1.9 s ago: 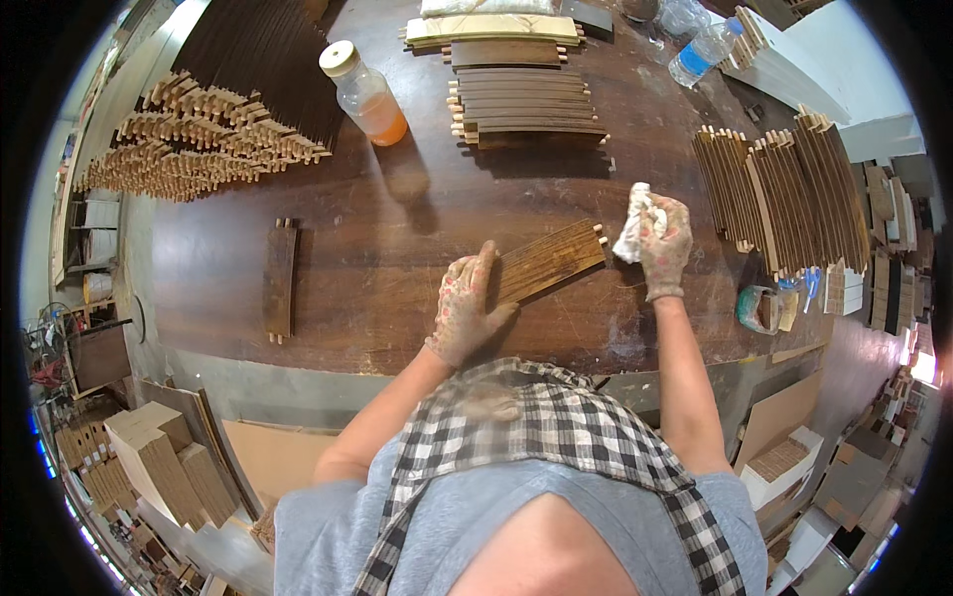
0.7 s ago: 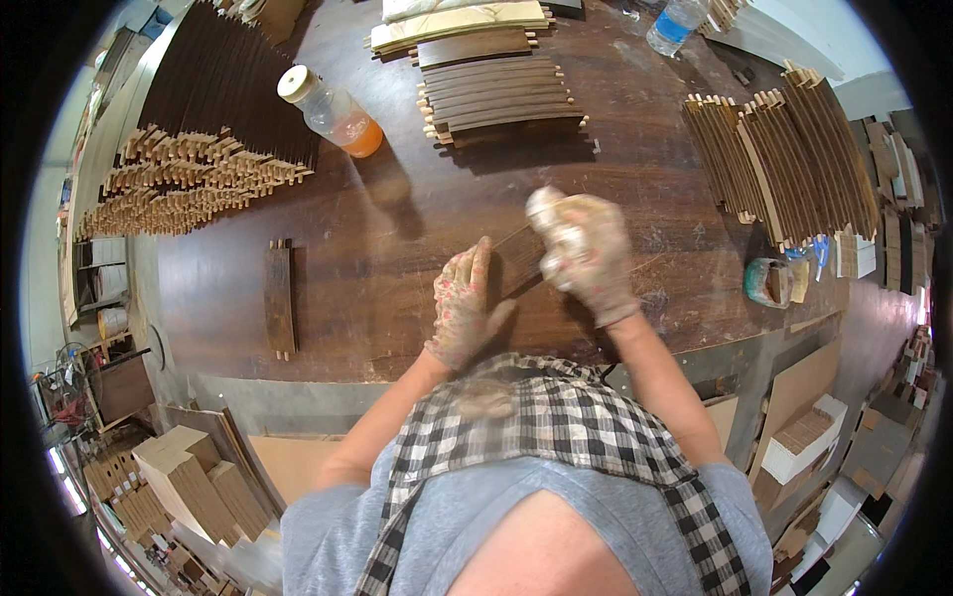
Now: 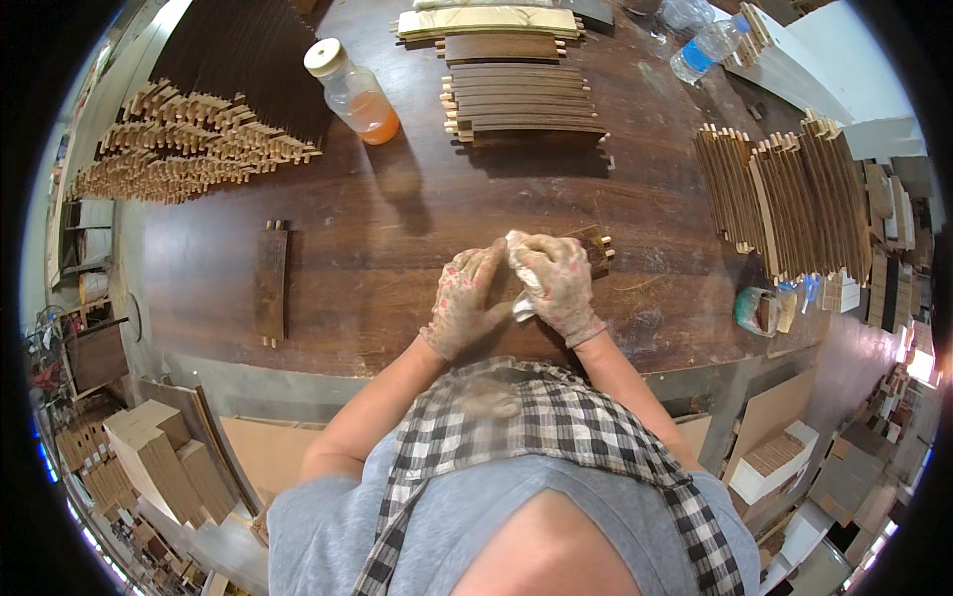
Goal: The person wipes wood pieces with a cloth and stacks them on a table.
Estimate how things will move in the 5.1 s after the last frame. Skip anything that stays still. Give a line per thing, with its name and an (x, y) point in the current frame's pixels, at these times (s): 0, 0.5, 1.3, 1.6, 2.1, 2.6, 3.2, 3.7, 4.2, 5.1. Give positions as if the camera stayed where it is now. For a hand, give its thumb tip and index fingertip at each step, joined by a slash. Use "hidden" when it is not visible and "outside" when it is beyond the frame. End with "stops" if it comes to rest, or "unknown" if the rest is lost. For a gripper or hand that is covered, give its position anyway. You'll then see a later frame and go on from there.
white cloth: (523, 271) (630, 244) (630, 250) (627, 246) (627, 246) (629, 245) (630, 245) (624, 244) (613, 223) (600, 208)
brown wood slat with dowels: (548, 268) (552, 258) (270, 269) (271, 267) (254, 270) (256, 276) (274, 275) (273, 284) stops
left hand: (510, 304)/(502, 240) (523, 295)/(525, 239) (295, 306)/(249, 282) (291, 302)/(244, 276) (253, 303)/(256, 293) (252, 293)/(238, 290) (298, 306)/(248, 285) (334, 289)/(301, 253) (476, 168)/(438, 121) (516, 209)/(507, 161)
right hand: (525, 278)/(522, 253) (630, 236)/(638, 225) (632, 241)/(639, 230) (629, 241)/(637, 228) (628, 239)/(635, 228) (630, 236)/(638, 229) (630, 236)/(637, 227) (624, 237)/(632, 224) (610, 212)/(636, 181) (595, 186)/(605, 159)

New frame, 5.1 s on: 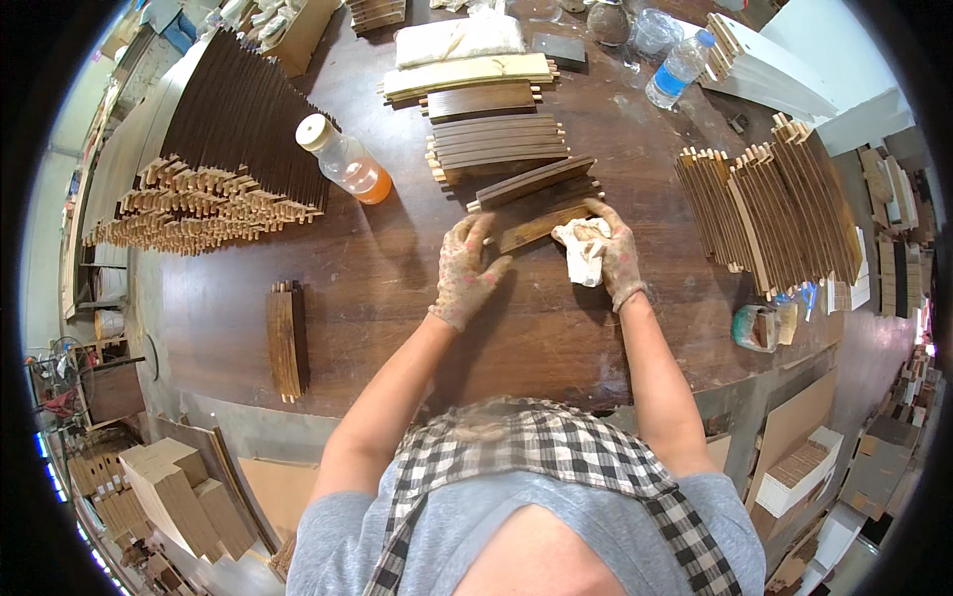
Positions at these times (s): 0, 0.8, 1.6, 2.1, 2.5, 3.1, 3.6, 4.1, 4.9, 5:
white cloth: (582, 249) (502, 331) (616, 265) (607, 293) (517, 283) (600, 272) (598, 276) (604, 269) (546, 301) (530, 314)
brown wood slat with dowels: (545, 223) (520, 314) (520, 315) (486, 312) (484, 316) (499, 305) (496, 305) (493, 308) (502, 307) (504, 309)
left hand: (502, 259)/(488, 215) (485, 355)/(451, 300) (486, 353)/(473, 308) (454, 329)/(420, 283) (475, 347)/(444, 292) (473, 349)/(456, 301) (468, 346)/(450, 299) (465, 351)/(428, 297) (486, 350)/(473, 287) (493, 341)/(485, 283)
right hand: (575, 229)/(583, 200) (509, 330)/(508, 310) (610, 262)/(617, 248) (603, 276)/(612, 268) (506, 289)/(516, 262) (601, 264)/(607, 250) (595, 269)/(601, 255) (599, 266)/(605, 250) (551, 293)/(553, 276) (538, 303)/(538, 286)

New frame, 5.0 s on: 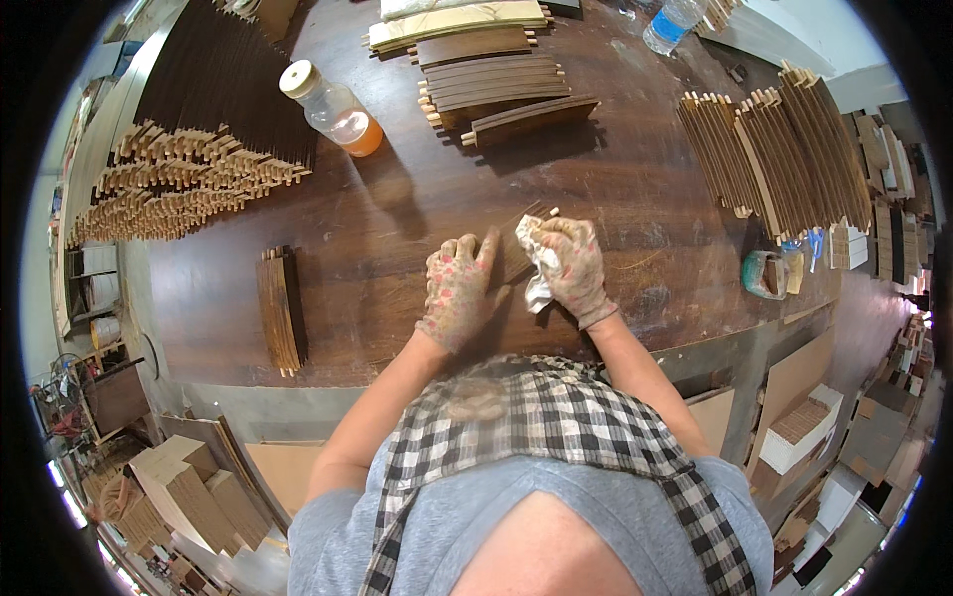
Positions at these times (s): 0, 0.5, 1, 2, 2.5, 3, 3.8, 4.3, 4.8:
white cloth: (538, 261) (617, 220) (621, 216) (619, 218) (620, 216) (624, 215) (618, 215) stops
brown wood slat with dowels: (511, 256) (435, 247) (277, 299) (270, 316) (281, 291) (312, 321) (300, 296) (302, 287) (280, 299)
left hand: (500, 291)/(490, 230) (434, 291)/(383, 238) (302, 319)/(258, 307) (257, 325)/(255, 318) (307, 322)/(252, 281) (276, 330)/(294, 279) (324, 302)/(257, 280) (314, 319)/(262, 275) (299, 316)/(250, 289)
right hand: (545, 248)/(545, 230) (621, 210)/(627, 198) stops

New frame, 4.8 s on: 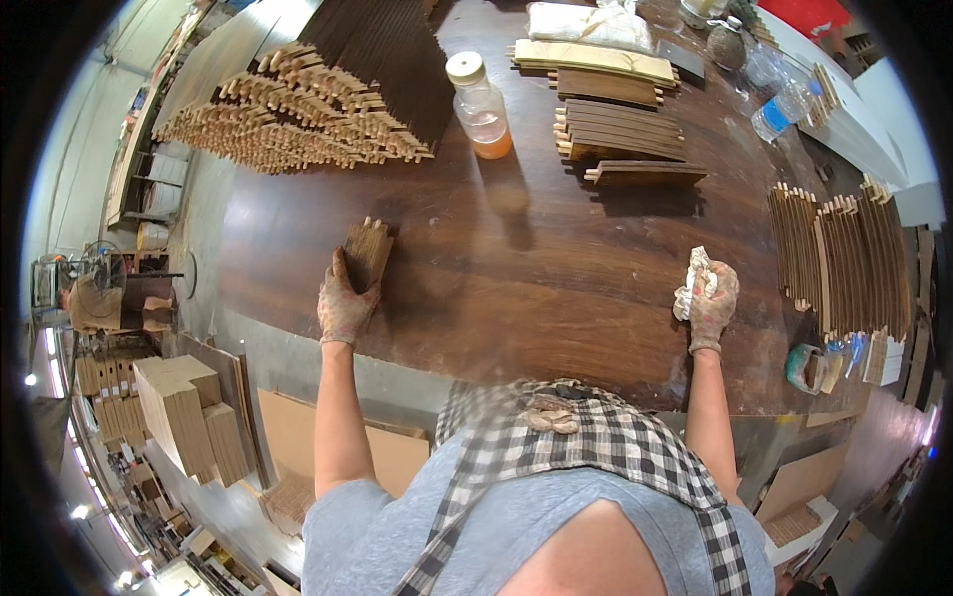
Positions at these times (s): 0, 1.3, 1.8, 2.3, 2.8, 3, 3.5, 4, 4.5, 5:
white cloth: (694, 282) (692, 281) (583, 299) (568, 323) (655, 319) (666, 317) (549, 301) (634, 265) (660, 262) (672, 276)
brown wood slat with dowels: (648, 174) (589, 292) (557, 306) (580, 302) (582, 285) (586, 269) (602, 282) (581, 293) (599, 291) (601, 284)
left hand: (377, 285)/(335, 245) (556, 306)/(545, 243) (550, 331)/(530, 266) (540, 336)/(531, 269) (536, 315)/(543, 263) (534, 312)/(554, 285) (549, 328)/(528, 263) (551, 330)/(533, 264) (558, 331)/(556, 270) (573, 322)/(568, 270)
right hand: (702, 272)/(708, 267) (695, 272)/(706, 264) (589, 296)/(588, 277) (580, 312)/(582, 296) (665, 305)/(674, 302) (674, 303)/(682, 300) (555, 305)/(553, 287) (631, 266)/(641, 248) (661, 252)/(672, 237) (672, 270)/(683, 257)

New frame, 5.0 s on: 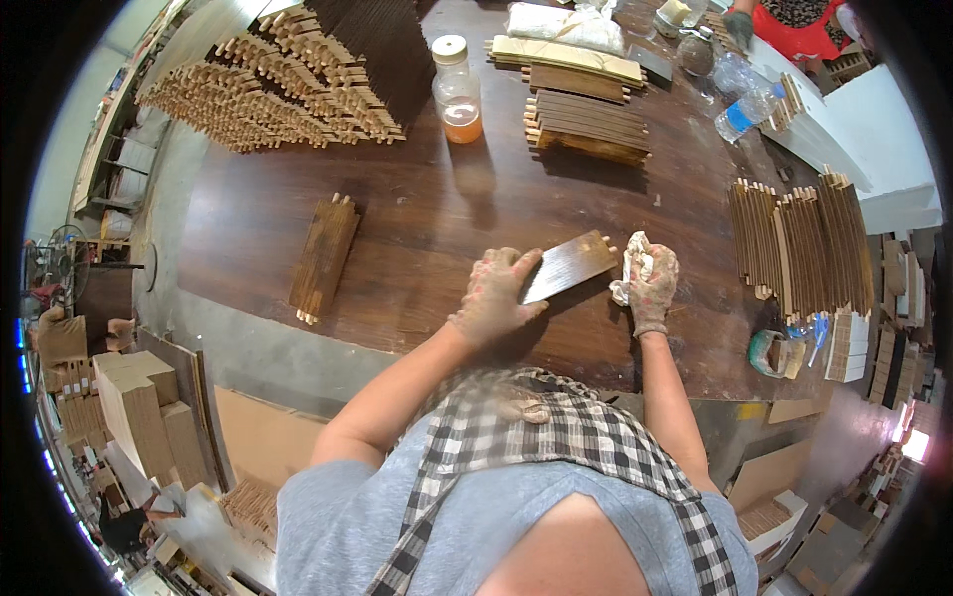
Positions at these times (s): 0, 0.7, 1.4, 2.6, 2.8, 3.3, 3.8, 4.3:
brown wood slat with dowels: (323, 258) (323, 258) hidden (344, 235) (351, 245) (315, 241) (326, 239) (354, 215)
brown wood slat with dowels: (564, 268) (318, 252) (325, 234) (420, 276) stops
left hand: (536, 305)/(532, 253) (325, 295)/(291, 260) (297, 254)/(349, 248) (360, 258)/(328, 205) (352, 270)/(358, 213) (300, 248)/(294, 195) (351, 224)/(288, 204) (357, 252)/(329, 185)

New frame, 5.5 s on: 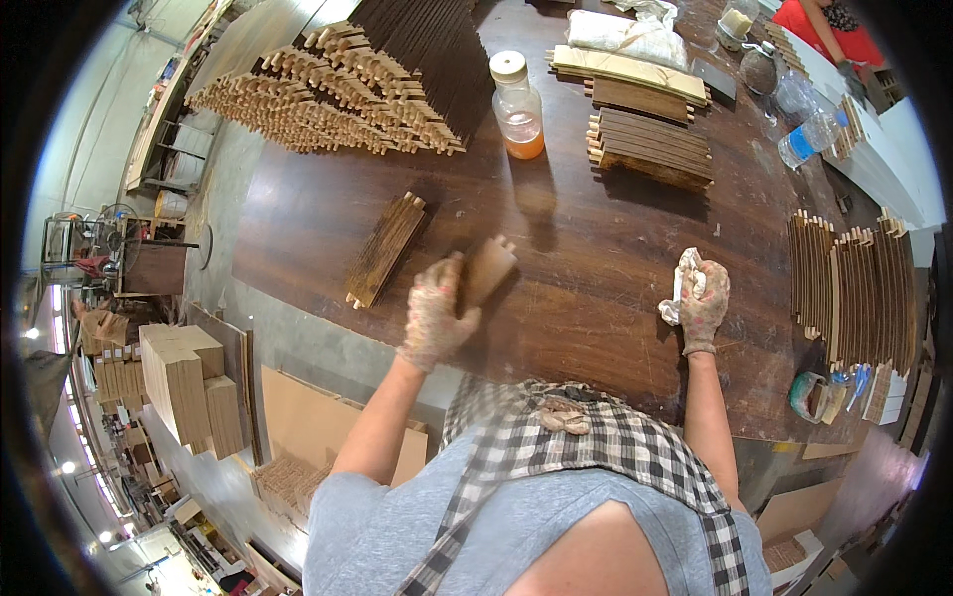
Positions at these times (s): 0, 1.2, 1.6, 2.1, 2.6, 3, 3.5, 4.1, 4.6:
brown wood slat with dowels: (479, 279) (361, 249) (382, 241) (391, 241) (391, 236) (386, 234) (384, 234) (382, 253) (382, 253)
brown wood slat with dowels: (654, 168) (654, 168) (654, 168) (654, 168) (654, 168) (654, 168) (654, 168) (654, 168) (659, 211)
left hand: (469, 308)/(451, 250) (345, 234)/(353, 218) (394, 257)/(360, 214) (402, 253)/(370, 206) (405, 254)/(370, 199) (397, 258)/(360, 199) (402, 249)/(355, 199) (606, 205)/(616, 149) (628, 226)/(639, 181)
right hand: (686, 275)/(697, 264) (685, 275)/(696, 265) (686, 275)/(697, 265) (685, 276)/(697, 266) (682, 278)/(696, 268) (679, 272)/(692, 262) (680, 271)/(692, 265) (663, 271)/(679, 258) (665, 267)/(679, 255)

